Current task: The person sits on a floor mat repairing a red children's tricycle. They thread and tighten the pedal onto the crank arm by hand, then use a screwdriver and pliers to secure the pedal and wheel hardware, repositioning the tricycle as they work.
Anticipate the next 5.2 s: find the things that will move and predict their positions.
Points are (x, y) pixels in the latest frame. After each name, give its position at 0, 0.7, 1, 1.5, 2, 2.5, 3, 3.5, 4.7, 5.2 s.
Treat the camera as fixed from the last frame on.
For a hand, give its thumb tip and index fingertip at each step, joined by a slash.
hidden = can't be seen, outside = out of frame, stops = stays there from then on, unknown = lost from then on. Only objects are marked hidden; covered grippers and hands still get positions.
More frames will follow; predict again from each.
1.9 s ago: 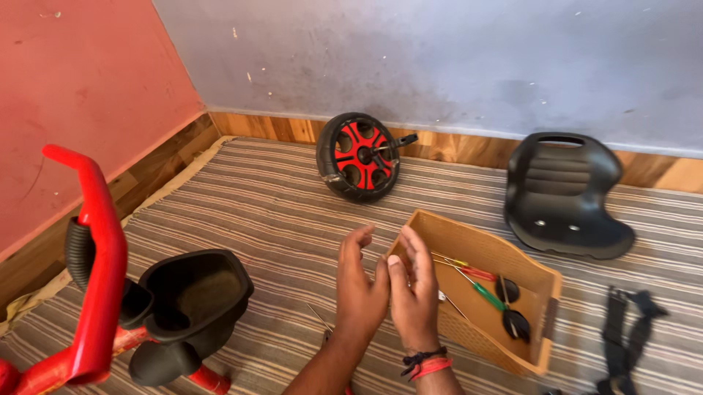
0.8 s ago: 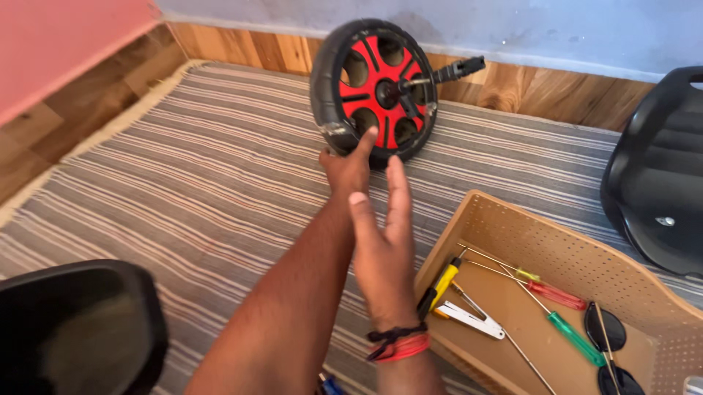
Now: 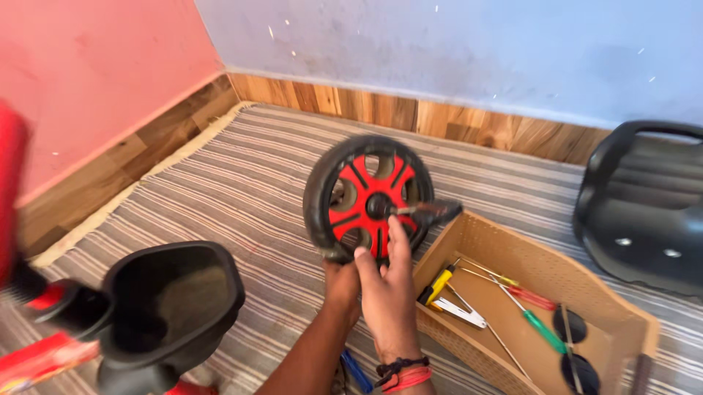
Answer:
black and red wheel with pedals: (370, 200) (328, 291) (328, 276) (314, 280) (316, 272) (296, 298) stops
red tricycle frame with black basket: (49, 353) (49, 353) (49, 353) (49, 353) (49, 353) (25, 351) outside outside (6, 379) outside
red-handled pliers: (341, 381) (341, 381) outside outside outside stops
blue-handled screwdriver: (354, 369) (354, 369) (372, 360) (407, 344) (384, 362) stops
left hand: (366, 250)/(359, 232) (328, 339)/(314, 316) (324, 332)/(305, 320) (311, 337)/(293, 326) (267, 377)/(254, 356) (203, 362)/(173, 372) outside/(171, 375) outside (188, 373)/(200, 383) outside
right hand: (361, 251)/(394, 220) (364, 349)/(370, 310) (342, 370)/(350, 340) (378, 376)/(381, 345) (333, 337)/(361, 306) (302, 393)/(328, 339) outside/(289, 352) outside/(268, 338) (219, 390)/(236, 340) (234, 387)/(245, 345)

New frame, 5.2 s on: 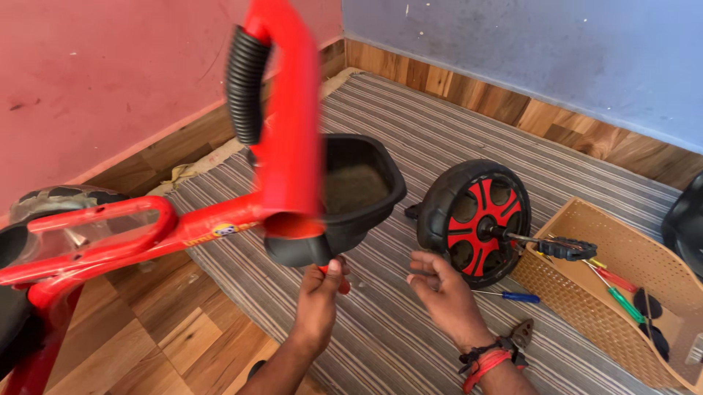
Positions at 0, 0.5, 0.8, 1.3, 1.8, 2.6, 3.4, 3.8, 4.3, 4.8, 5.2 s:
black and red wheel with pedals: (476, 224) (488, 227) (477, 227) (450, 234) (486, 225) (492, 199) (458, 228) (399, 245) (372, 267) (363, 259) (362, 259)
red tricycle frame with black basket: (220, 222) (211, 223) (207, 223) (206, 224) (213, 225) (217, 229) (211, 230) (199, 222) (157, 225) (180, 235) (179, 237)
left hand: (333, 261)/(343, 268) (328, 257)/(340, 263) (328, 256)/(340, 261) (326, 256)/(338, 262) (330, 257)/(343, 265) (331, 261)/(343, 268) (332, 262)/(343, 268) (322, 257)/(335, 266) (301, 262)/(319, 268) (333, 266)/(345, 276) (337, 270)/(343, 269)
right hand: (413, 280)/(415, 257) (448, 271)/(467, 252) (435, 272)/(453, 254) (421, 296)/(427, 275) (501, 263)/(497, 264) (485, 242)/(511, 212) (477, 239)/(466, 235) (397, 289)/(400, 285) (381, 332)/(377, 323) (376, 313)/(378, 302) (394, 283)/(361, 318)

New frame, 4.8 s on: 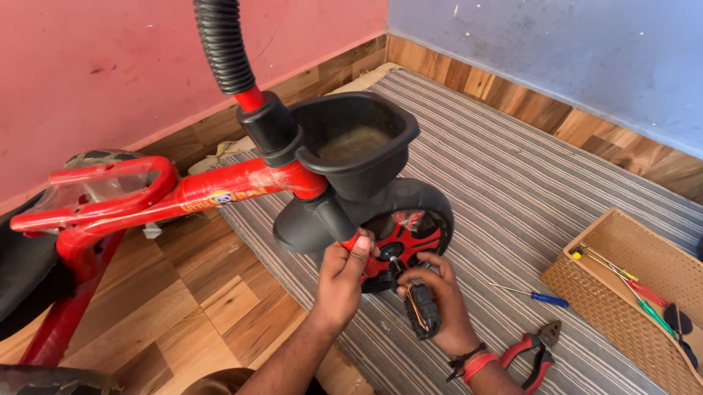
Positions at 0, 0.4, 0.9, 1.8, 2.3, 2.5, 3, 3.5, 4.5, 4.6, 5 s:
red tricycle frame with black basket: (220, 188) (218, 190) (218, 187) (213, 196) (212, 206) (209, 204) (212, 205) (218, 198) (217, 192) (217, 193) (221, 189)
left hand: (364, 237)/(375, 250) (368, 241)/(373, 242) (372, 240)/(378, 242) (373, 248)/(381, 253) (373, 255)/(379, 263) (373, 254)/(377, 260) (372, 254)/(377, 256) (367, 247)/(378, 245) (369, 237)/(386, 239) (372, 237)/(388, 241) (377, 230)/(393, 230)
right hand: (401, 294)/(404, 283) (423, 265)/(385, 297) (415, 276)/(409, 260) (399, 290)/(396, 275) (401, 300)/(392, 280) (402, 299)/(394, 281) (405, 288)/(402, 271) (410, 280)/(397, 279) (401, 278)/(385, 279) (400, 279)/(386, 280) (402, 277)/(397, 286)

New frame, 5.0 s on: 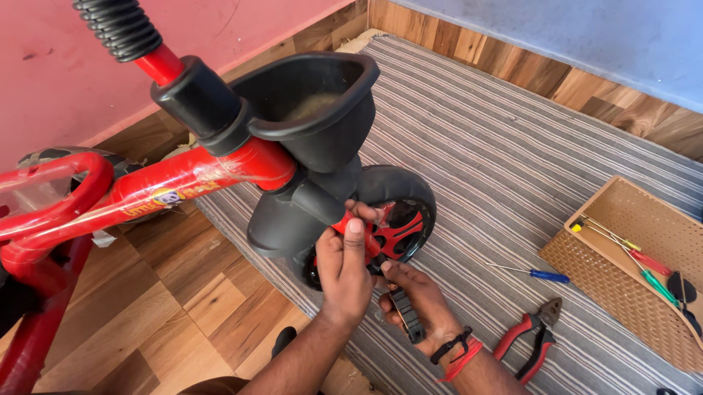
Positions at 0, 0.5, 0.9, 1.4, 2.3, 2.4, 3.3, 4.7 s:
red tricycle frame with black basket: (165, 185) (180, 196) (197, 201) (190, 204) (190, 203) (195, 201) (187, 197) (171, 206)
left hand: (352, 219)/(371, 217) (369, 241)/(374, 236) (378, 251)/(373, 255) (374, 257)/(373, 253) (363, 301)/(360, 270) (363, 304)/(361, 274) (377, 307)/(364, 273) (363, 287)/(359, 269)
right hand: (388, 263)/(383, 273) (387, 267)/(378, 278) (392, 271)/(381, 276) (390, 279)/(374, 283) (390, 277)/(381, 262) (387, 276)/(381, 259) (397, 291)/(386, 267) (372, 287)/(373, 265)

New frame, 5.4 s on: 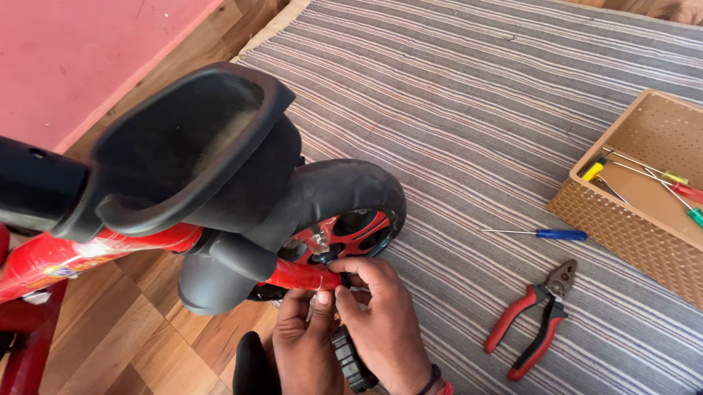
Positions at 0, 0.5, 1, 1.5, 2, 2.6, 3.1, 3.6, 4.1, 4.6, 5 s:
black and red wheel with pedals: (332, 224) (333, 224) (328, 227) (329, 227) (329, 223) (340, 224) (342, 225) (352, 227) stops
red tricycle frame with black basket: (66, 258) (74, 251) (66, 252) (65, 252) (62, 249) (68, 249) (75, 250) (81, 250) (82, 245) stops
left hand: (325, 293)/(321, 275) (338, 282)/(332, 269) (338, 285)/(332, 270) (332, 288)/(326, 273) (320, 291)/(303, 265) (329, 286)/(327, 272) (329, 287)/(326, 270) (328, 293)/(330, 277) (333, 289)/(328, 273) (330, 292)/(324, 276) (329, 293)/(323, 276)
right hand: (339, 291)/(338, 267) (342, 289)/(335, 286) (355, 280)/(345, 286) (349, 287)/(337, 282) (352, 285)/(337, 285) (360, 284)/(344, 277) (362, 276)/(352, 286) (361, 278)/(351, 284) (357, 280)/(341, 286) (357, 285)/(342, 288) (357, 282)/(345, 280)

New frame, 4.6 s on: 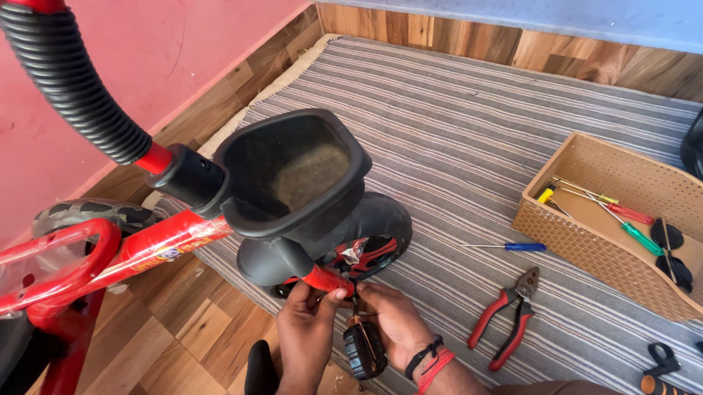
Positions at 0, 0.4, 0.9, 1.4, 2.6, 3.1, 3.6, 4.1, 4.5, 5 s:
red tricycle frame with black basket: (165, 241) (162, 240) (189, 234) stops
small metal bolt with nut: hidden hidden outside hidden outside (574, 354) (390, 279) (373, 283) (375, 287) (370, 285)
left hand: (341, 290)/(335, 278) (340, 292)/(334, 279) (389, 319)/(379, 296) outside outside (642, 290)/(657, 271) (382, 290)/(391, 272) (370, 295)/(371, 281) (367, 291)/(369, 283) (362, 288)/(365, 285)
right hand: (361, 286)/(348, 291) (361, 285)/(349, 285) (434, 294)/(418, 278) outside outside (656, 309)/(653, 291) (404, 289)/(396, 276) (393, 287)/(386, 275) (390, 296)/(384, 287) (386, 293)/(382, 284)

